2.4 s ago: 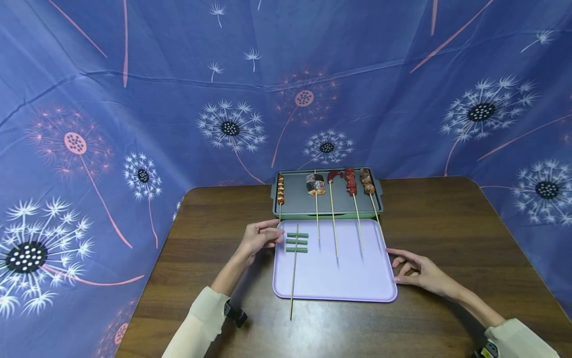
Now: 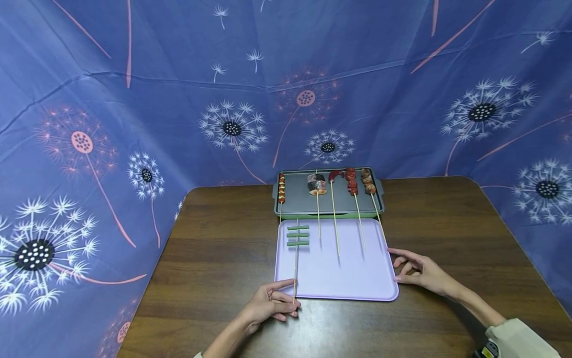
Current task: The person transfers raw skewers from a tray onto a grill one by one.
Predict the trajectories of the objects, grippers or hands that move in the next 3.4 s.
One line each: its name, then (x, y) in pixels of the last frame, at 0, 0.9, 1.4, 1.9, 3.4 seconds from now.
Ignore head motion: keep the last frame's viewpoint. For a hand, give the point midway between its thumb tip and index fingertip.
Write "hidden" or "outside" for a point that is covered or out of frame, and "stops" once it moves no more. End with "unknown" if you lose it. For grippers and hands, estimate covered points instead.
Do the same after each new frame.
green vegetable skewer: (298, 244) (296, 230) (296, 216) (297, 199) (296, 191)
left hand: (302, 297) (300, 285) (300, 267) (303, 243) (302, 225)

